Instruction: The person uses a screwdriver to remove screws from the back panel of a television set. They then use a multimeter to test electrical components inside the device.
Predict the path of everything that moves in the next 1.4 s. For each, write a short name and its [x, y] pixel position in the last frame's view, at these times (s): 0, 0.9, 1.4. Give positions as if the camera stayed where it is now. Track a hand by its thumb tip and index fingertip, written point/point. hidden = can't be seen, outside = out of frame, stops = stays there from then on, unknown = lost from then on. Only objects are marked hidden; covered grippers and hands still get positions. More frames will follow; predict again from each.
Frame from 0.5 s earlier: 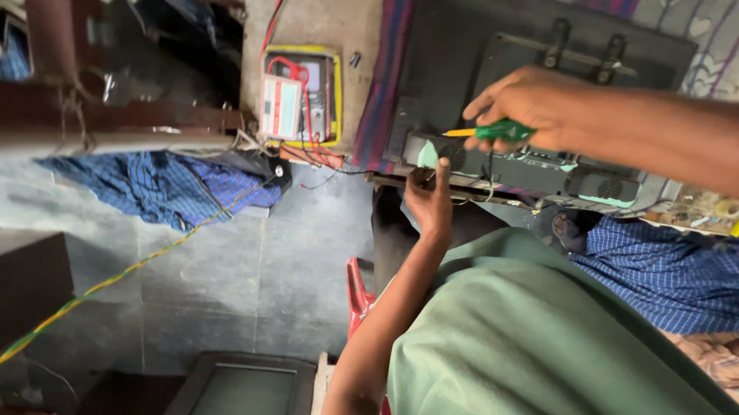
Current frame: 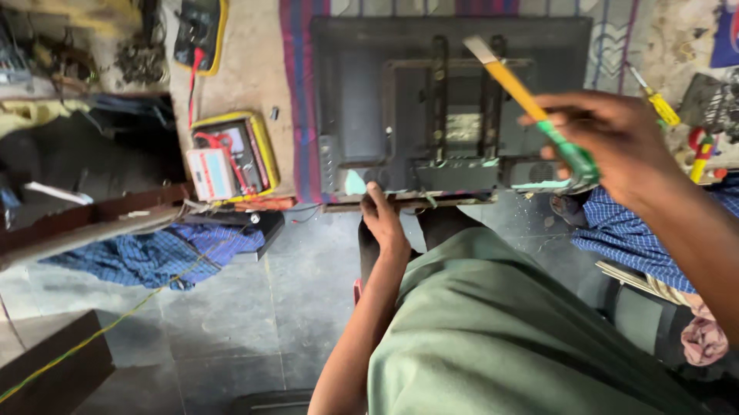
green-handled screwdriver with yellow shaft: [537, 115] [658, 48] [625, 44]
left hand: [372, 187]/[377, 190] [402, 188]/[397, 198] [406, 194]/[394, 196]
right hand: [557, 123]/[538, 105] [642, 77]/[646, 61] [537, 52]/[542, 44]

